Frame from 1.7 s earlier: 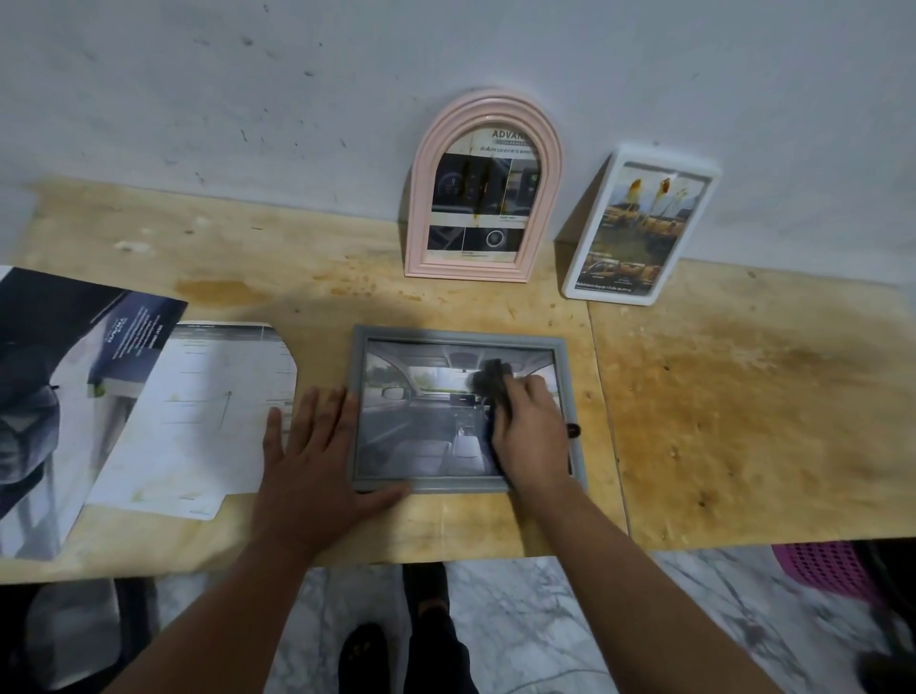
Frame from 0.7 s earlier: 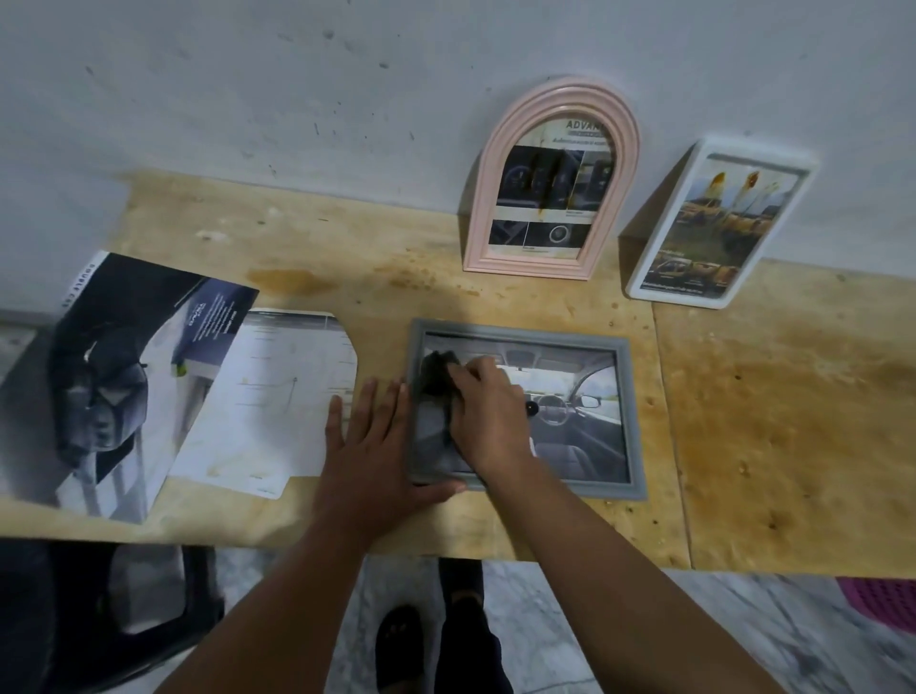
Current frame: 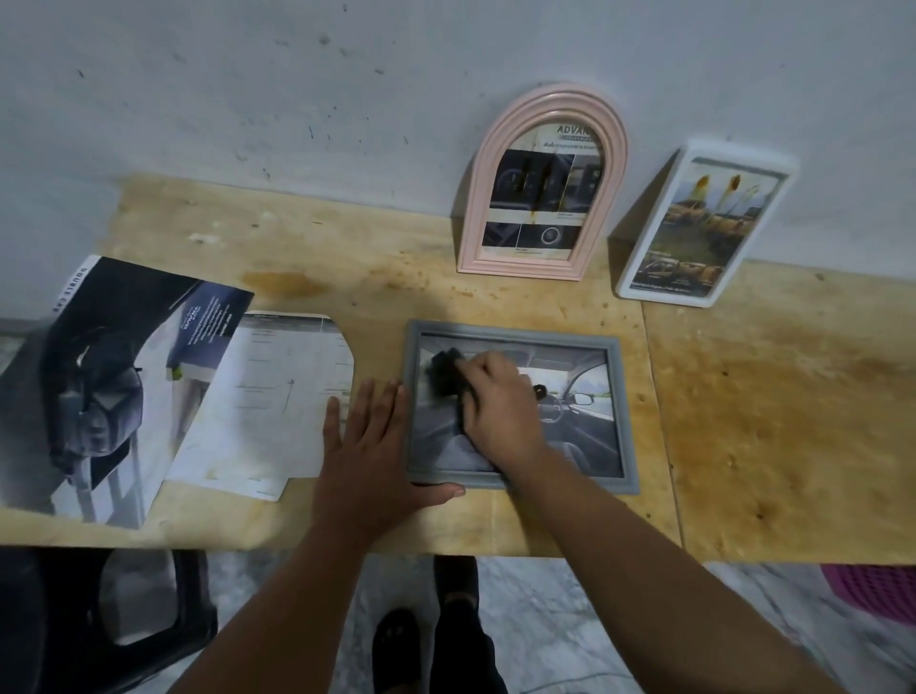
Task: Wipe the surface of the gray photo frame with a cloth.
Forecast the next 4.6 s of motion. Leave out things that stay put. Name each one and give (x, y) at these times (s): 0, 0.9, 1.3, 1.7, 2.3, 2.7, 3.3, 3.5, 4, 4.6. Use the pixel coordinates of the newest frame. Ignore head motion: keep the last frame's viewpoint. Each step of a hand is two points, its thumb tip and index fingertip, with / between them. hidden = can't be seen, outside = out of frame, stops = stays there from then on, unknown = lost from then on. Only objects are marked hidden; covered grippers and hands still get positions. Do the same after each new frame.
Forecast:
black and red cloth: (448, 378) (542, 405) (551, 402) (593, 392) (579, 390) (457, 419) (544, 368) (501, 357) (427, 451) (715, 457)
right hand: (470, 397)/(458, 367) (573, 425)/(553, 399) (575, 404)/(550, 376) (621, 397)/(604, 366) (604, 396)/(580, 371) (477, 443)/(464, 415) (557, 345)/(539, 348) (511, 368)/(507, 352) (442, 460)/(430, 447) (746, 433)/(723, 434)

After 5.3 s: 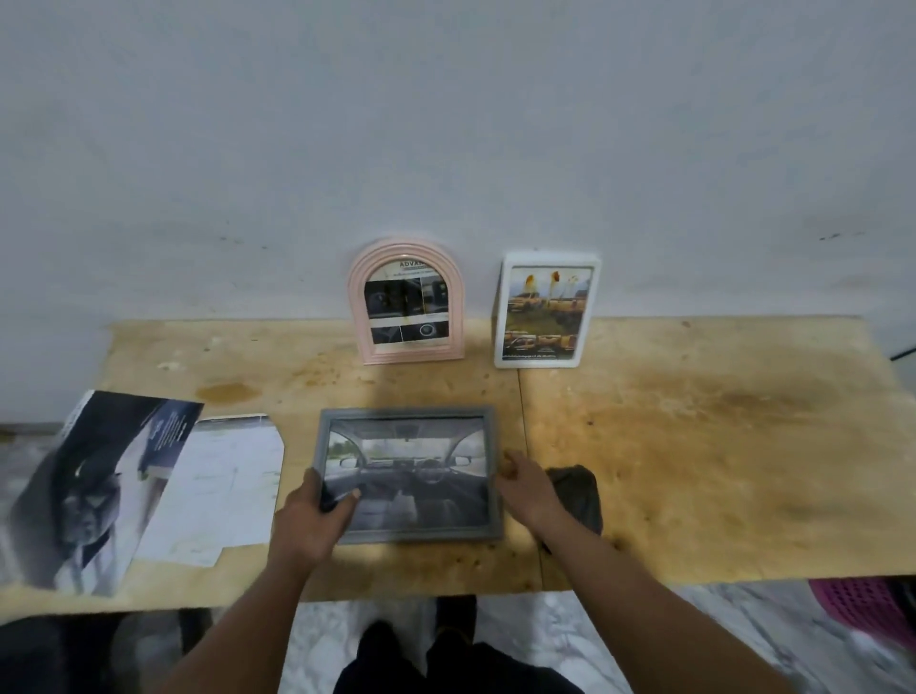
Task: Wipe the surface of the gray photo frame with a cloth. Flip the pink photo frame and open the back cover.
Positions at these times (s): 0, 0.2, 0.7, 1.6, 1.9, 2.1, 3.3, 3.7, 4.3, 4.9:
gray photo frame: (406, 474) (407, 476) (357, 442) (227, 309) stops
pink arched photo frame: (408, 303) (408, 303) (408, 303) (408, 303) (408, 303) (408, 303) (394, 403) (410, 406) (412, 494) (415, 498)
brochure cutout with white pickup truck: (408, 305) (408, 305) (408, 305) (408, 305) (408, 305) (408, 305) (387, 395) hidden hidden hidden
left hand: (360, 493)/(327, 502) (355, 474)/(330, 497) (259, 439)/(271, 445) (97, 294)/(142, 312) (121, 296)/(149, 312) (178, 326)/(186, 337) (343, 401)/(347, 396) (379, 433)/(377, 419) (404, 581)/(406, 549) (368, 548)/(348, 492)
right hand: (493, 476)/(500, 457) (472, 467)/(485, 462) (431, 439)/(444, 421) (286, 311)/(311, 300) (286, 317)/(328, 299) (322, 356)/(330, 339) (445, 362)/(441, 387) (467, 354)/(455, 380) (481, 473)/(475, 470) (477, 496)/(487, 510)

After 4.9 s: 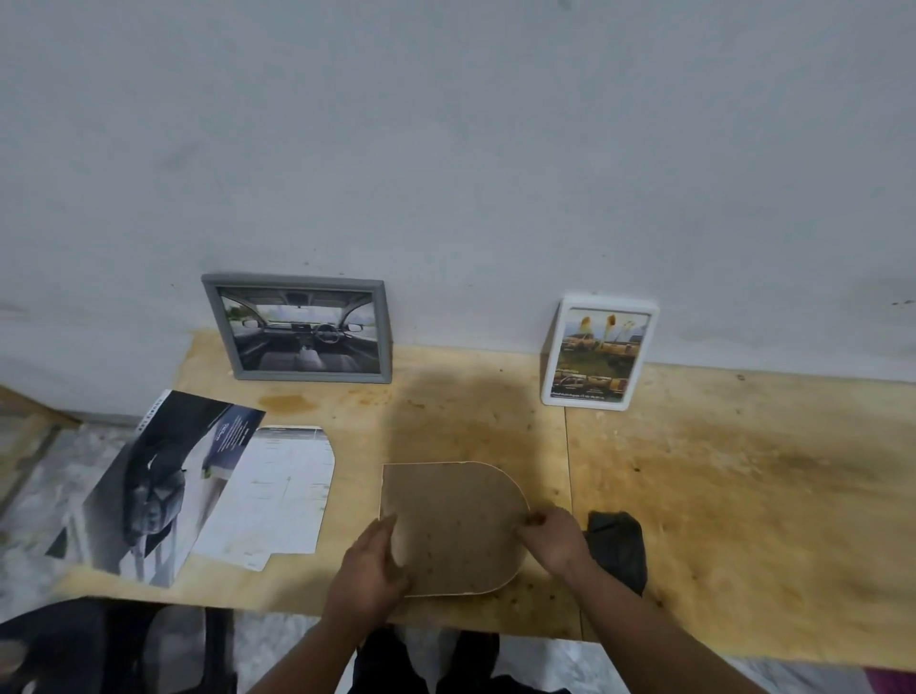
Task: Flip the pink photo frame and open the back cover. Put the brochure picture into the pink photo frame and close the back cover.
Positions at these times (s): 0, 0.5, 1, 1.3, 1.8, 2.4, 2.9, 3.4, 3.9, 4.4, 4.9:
brown arched back cover: (455, 528) (457, 530) (460, 528) (471, 473) (464, 396) stops
brochure cutout with white pickup truck: hidden hidden hidden (443, 520) (443, 520) (445, 515) (446, 522) (376, 493) (110, 480) (144, 496) (156, 495)
white-backed Toyota brochure cutout: (272, 492) (272, 492) (272, 492) (272, 492) (272, 492) (272, 492) (272, 492) (272, 492) (272, 492) (259, 494) (288, 479)
left hand: (411, 571)/(395, 513) (400, 561)/(389, 508) (396, 545)/(387, 512) (394, 530)/(389, 523) (397, 538)/(384, 519) (400, 543)/(395, 528) (396, 546)/(389, 526) (349, 475)/(357, 478) (92, 517)/(75, 515) (152, 553)/(144, 514) (154, 539)/(146, 513)
right hand: (521, 532)/(530, 547) (518, 535)/(522, 534) (527, 522)/(526, 530) (541, 450)/(535, 452) (517, 438)/(517, 421) (483, 518)/(513, 486) (512, 511)/(510, 501) (454, 414)/(443, 408) (205, 455)/(198, 428) (251, 481)/(281, 415) (289, 467)/(319, 431)

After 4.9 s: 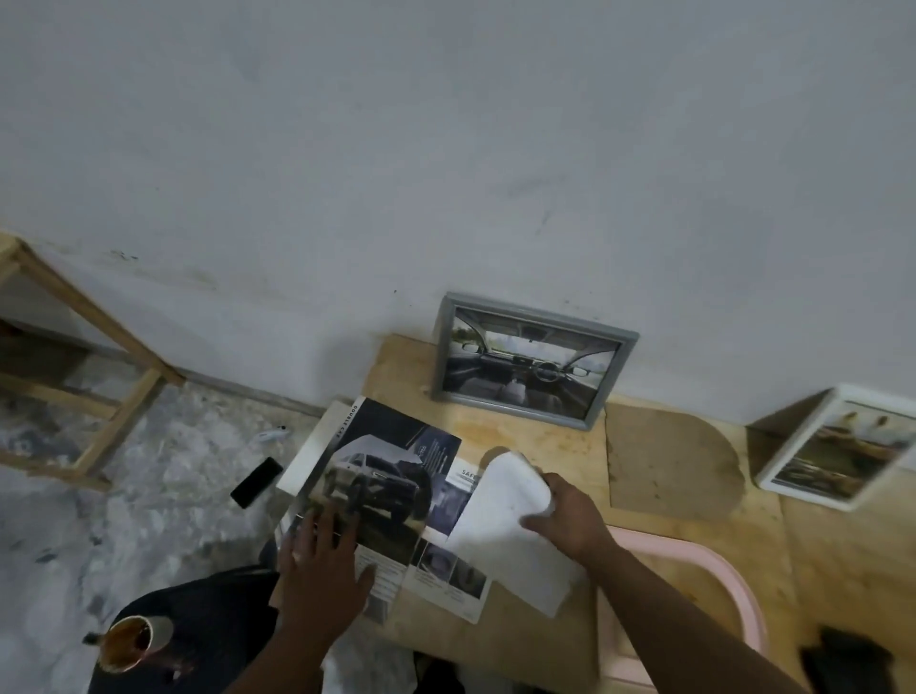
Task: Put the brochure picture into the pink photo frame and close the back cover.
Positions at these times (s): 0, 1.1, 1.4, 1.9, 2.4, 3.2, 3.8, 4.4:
brown arched back cover: (673, 462) (673, 462) (673, 462) (674, 465) (664, 462) (704, 580) (673, 587) (666, 586)
white-backed Toyota brochure cutout: (515, 532) (707, 630) (712, 630) (719, 618) (719, 618) (719, 618) hidden hidden
left hand: (374, 570)/(351, 534) (653, 618)/(623, 579) (649, 642)/(613, 586) (702, 686)/(603, 567) (679, 683)/(591, 602) (648, 667)/(587, 567) (642, 668)/(592, 567) (645, 634)/(623, 553)
right hand: (518, 520)/(535, 480) (755, 653)/(765, 602) (735, 654)/(729, 597) (744, 509)/(752, 501) (735, 498)/(731, 509) (796, 626)/(799, 571) (753, 634)/(769, 583) (747, 640)/(725, 576)

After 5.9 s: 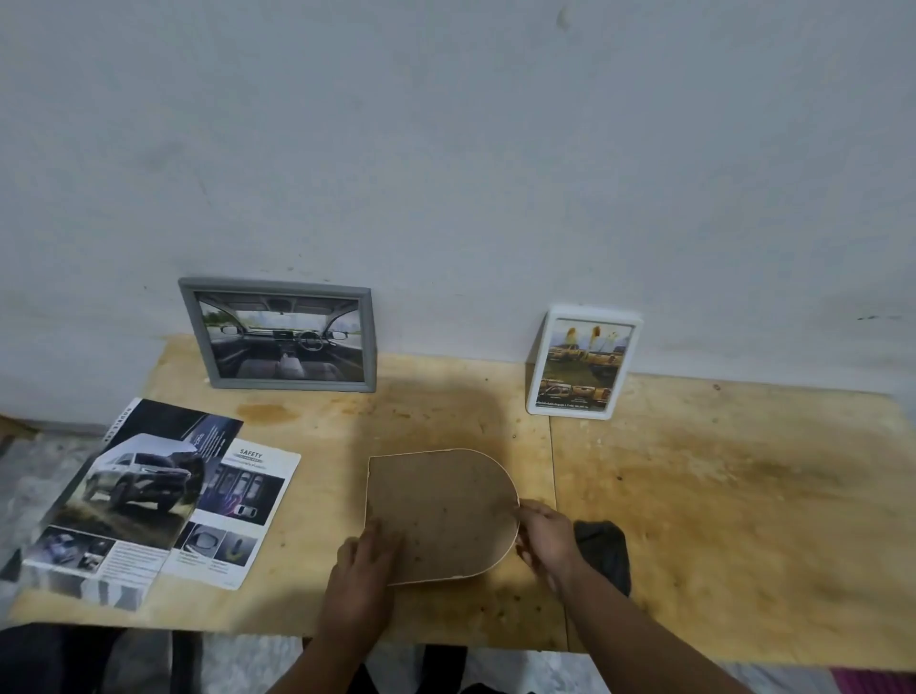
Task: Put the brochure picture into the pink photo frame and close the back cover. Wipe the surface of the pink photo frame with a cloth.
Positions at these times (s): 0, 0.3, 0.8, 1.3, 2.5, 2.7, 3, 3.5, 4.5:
black and red cloth: (603, 555) (603, 555) (596, 573) (602, 573) (552, 530) (521, 539) (518, 494) (528, 458) (512, 496)
pink arched photo frame: (441, 517) (452, 485) (448, 487) (447, 500) stops
brown arched back cover: (441, 517) (451, 480) hidden hidden hidden hidden hidden hidden hidden
white-backed Toyota brochure cutout: hidden hidden (446, 481) (446, 496) stops
left hand: (378, 616)/(398, 552) (399, 547)/(396, 519) (389, 512)/(405, 521) (407, 542)/(404, 542) (418, 555)/(392, 542) (453, 504)/(441, 502) (460, 467)/(468, 470) (469, 428)/(467, 424) (475, 456)/(483, 450)
right hand: (517, 513)/(506, 510) (537, 461)/(519, 474) (600, 529)/(643, 541) (609, 548)/(620, 560) (553, 540)/(536, 505) (526, 543)/(504, 504) (527, 476)/(514, 466) (528, 440)/(529, 420) (503, 449)/(507, 442)

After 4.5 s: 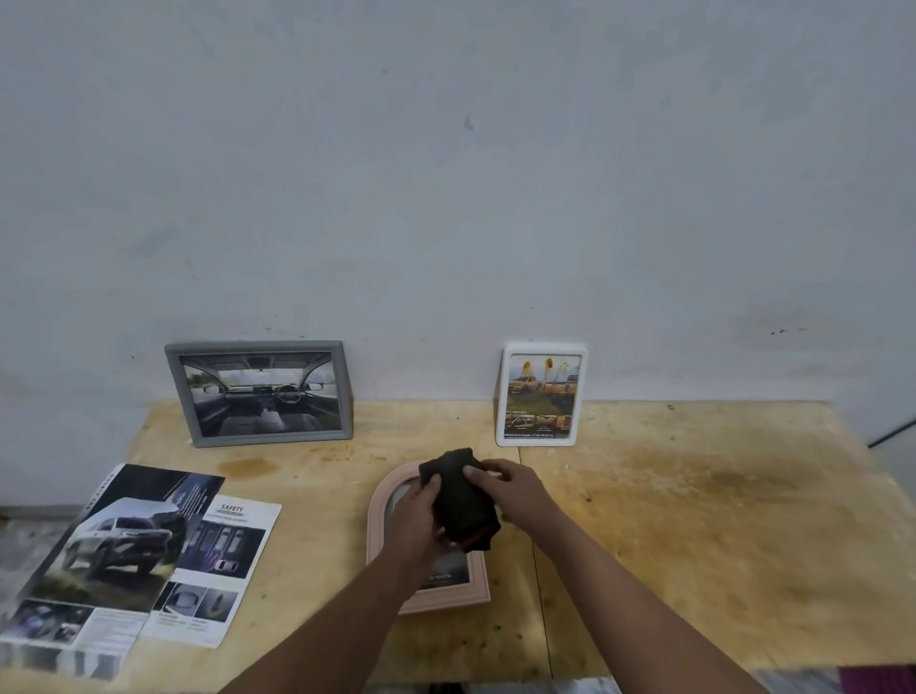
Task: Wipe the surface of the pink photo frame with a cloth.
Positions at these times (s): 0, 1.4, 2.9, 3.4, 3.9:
black and red cloth: (462, 499) (459, 586) (393, 516) (400, 567) (389, 548)
left hand: (440, 480)/(449, 475) (391, 596)/(360, 554) (401, 614)/(368, 541) stops
right hand: (466, 471)/(471, 467) (460, 571)/(454, 568) (395, 518)/(394, 503) (402, 560)/(396, 567) (395, 554)/(378, 544)

